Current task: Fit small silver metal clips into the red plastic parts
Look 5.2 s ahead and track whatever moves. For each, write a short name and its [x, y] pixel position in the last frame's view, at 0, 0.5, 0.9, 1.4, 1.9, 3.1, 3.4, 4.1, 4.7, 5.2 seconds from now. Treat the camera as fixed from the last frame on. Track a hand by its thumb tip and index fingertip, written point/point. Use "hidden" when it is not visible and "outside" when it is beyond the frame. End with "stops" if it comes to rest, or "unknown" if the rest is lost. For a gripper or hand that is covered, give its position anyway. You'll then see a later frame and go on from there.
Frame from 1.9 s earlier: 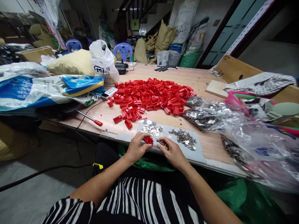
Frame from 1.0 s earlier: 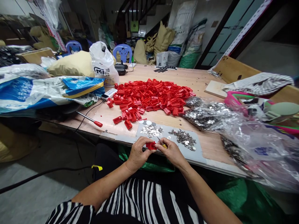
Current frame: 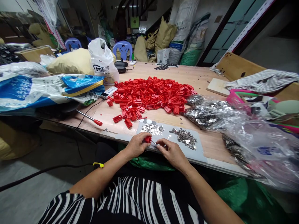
red plastic part: [128, 123] [128, 123] [128, 123] [128, 123] [128, 123] [128, 123] [128, 123] [128, 126] [142, 136] [145, 140]
small yellow-handled screwdriver: [157, 145] [155, 146] [154, 145] [160, 144] [155, 147] hidden hidden [171, 139] [166, 139] [164, 141]
small silver metal clip: hidden hidden hidden hidden hidden hidden hidden [165, 139] [158, 139] [155, 140]
left hand: [149, 143]/[153, 136] [150, 144]/[154, 136] [149, 143]/[154, 136] [148, 146]/[150, 139] [144, 140]/[144, 142] [142, 152]/[139, 148] [142, 149]/[140, 151] [132, 128]/[130, 125] [140, 133]/[142, 131] [143, 137]/[148, 135]
right hand: [158, 145]/[155, 143] [157, 145]/[154, 146] [156, 145]/[153, 146] [160, 145]/[156, 142] [154, 148]/[148, 139] [172, 136]/[170, 134] [171, 135]/[171, 136] [168, 138]/[168, 137] [161, 140]/[160, 140] [158, 142]/[158, 141]

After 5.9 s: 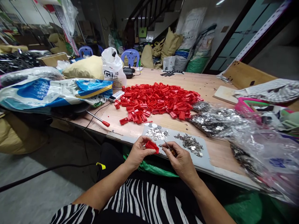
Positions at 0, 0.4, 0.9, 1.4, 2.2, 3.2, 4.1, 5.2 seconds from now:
red plastic part: [152, 147] [153, 148] [153, 150] [155, 154] [155, 157] [148, 146] [153, 147] [151, 145]
small yellow-handled screwdriver: [169, 147] [167, 151] [164, 151] [166, 151] [166, 153] hidden [166, 147] [160, 150]
left hand: [156, 150]/[151, 140] [157, 152]/[155, 143] [157, 153]/[155, 144] [159, 157]/[160, 149] [160, 162]/[159, 152] [152, 151]/[148, 143] [157, 152]/[157, 143] [153, 149]/[155, 142]
right hand: [164, 147]/[163, 147] [162, 150]/[160, 151] [161, 151]/[158, 151] [159, 152]/[163, 153] [160, 155]/[162, 154] [168, 140]/[168, 140] [159, 146]/[161, 147] [161, 151]/[158, 149]

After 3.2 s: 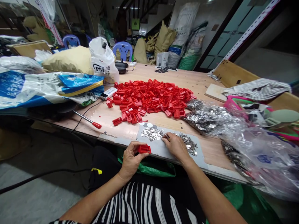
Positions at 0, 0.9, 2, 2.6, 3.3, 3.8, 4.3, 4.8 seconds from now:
small yellow-handled screwdriver: hidden [162, 148] [157, 151] [155, 152] [155, 152] stops
left hand: [149, 153]/[144, 145] [154, 155]/[153, 145] stops
right hand: [164, 139]/[164, 140] [156, 148]/[157, 148] [158, 153]/[154, 150] [157, 152]/[154, 152] [157, 152]/[154, 152] [157, 152]/[154, 153] [157, 152]/[154, 152] [154, 151]/[152, 151]

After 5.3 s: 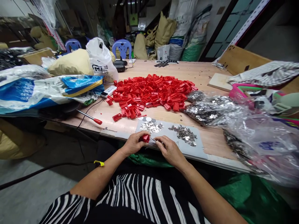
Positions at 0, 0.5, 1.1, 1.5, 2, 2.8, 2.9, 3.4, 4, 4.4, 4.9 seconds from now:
red plastic part: [146, 138] [145, 138] [149, 144] [147, 151] [143, 152] hidden hidden hidden hidden hidden hidden
red plastic part: [117, 117] [117, 117] [117, 117] [117, 117] [117, 117] [117, 115] [118, 117] [124, 121] [144, 136] [152, 146] [152, 145]
small yellow-handled screwdriver: [156, 141] [160, 144] [157, 144] hidden hidden hidden hidden hidden [165, 136] [165, 139] [169, 140]
small silver metal clip: hidden hidden hidden hidden hidden hidden hidden [168, 134] [155, 135] [154, 138] [157, 139]
left hand: [147, 143]/[151, 136] [149, 140]/[147, 133] [146, 139]/[147, 139] [146, 145]/[147, 146] [139, 150]/[146, 157] [122, 121]/[119, 113] [120, 120]/[117, 113] [128, 123]/[126, 120] [148, 140]/[147, 132] [151, 142]/[149, 143] [151, 142]/[154, 137]
right hand: [157, 142]/[153, 140] [159, 144]/[154, 137] [155, 146]/[150, 139] [158, 144]/[152, 142] [173, 130]/[172, 126] [175, 134]/[173, 132] [177, 134]/[175, 131] [170, 134]/[170, 134] [157, 135]/[158, 136] [157, 139]/[158, 140] [160, 139]/[160, 140]

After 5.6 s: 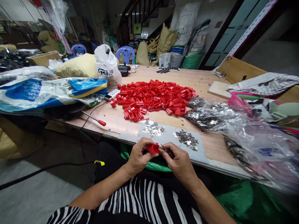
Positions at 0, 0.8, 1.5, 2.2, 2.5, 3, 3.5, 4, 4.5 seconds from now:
red plastic part: [153, 148] [153, 150] [154, 151] [154, 153] [153, 153] [147, 144] [146, 144] [149, 146] [150, 148]
small yellow-handled screwdriver: [167, 151] [167, 153] [167, 150] [164, 151] [163, 153] [163, 149] [162, 146] [161, 143] [163, 146]
left hand: [159, 154]/[155, 145] [158, 155]/[157, 146] [157, 156]/[157, 148] [161, 160]/[158, 150] [158, 160]/[153, 149] [151, 146]/[144, 139] [150, 146]/[144, 140] [154, 150]/[150, 142] [156, 151]/[154, 143]
right hand: [161, 149]/[160, 151] [159, 151]/[158, 152] [159, 149]/[162, 151] [160, 152]/[159, 151] [160, 154]/[156, 151] [165, 135]/[163, 135] [163, 134]/[163, 135] [152, 141]/[154, 143] [155, 145]/[159, 148]

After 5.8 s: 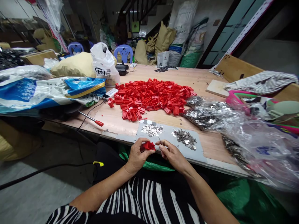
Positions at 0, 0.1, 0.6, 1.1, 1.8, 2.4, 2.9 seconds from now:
red plastic part: [149, 146] [147, 144] [146, 140] [147, 141] [146, 141] [147, 147] [149, 153]
small yellow-handled screwdriver: [163, 147] [163, 146] [155, 146] [154, 147] [154, 145] [155, 149] hidden
left hand: [154, 150]/[149, 142] [153, 148]/[149, 141] [150, 145]/[152, 136] [149, 145]/[152, 137] [151, 146]/[150, 139] [144, 141]/[146, 143] [146, 146]/[148, 148]
right hand: [159, 144]/[156, 145] [160, 145]/[156, 143] [156, 146]/[153, 146] [156, 146]/[154, 147] [155, 146]/[152, 144] [154, 151]/[149, 142] [156, 151]/[150, 149]

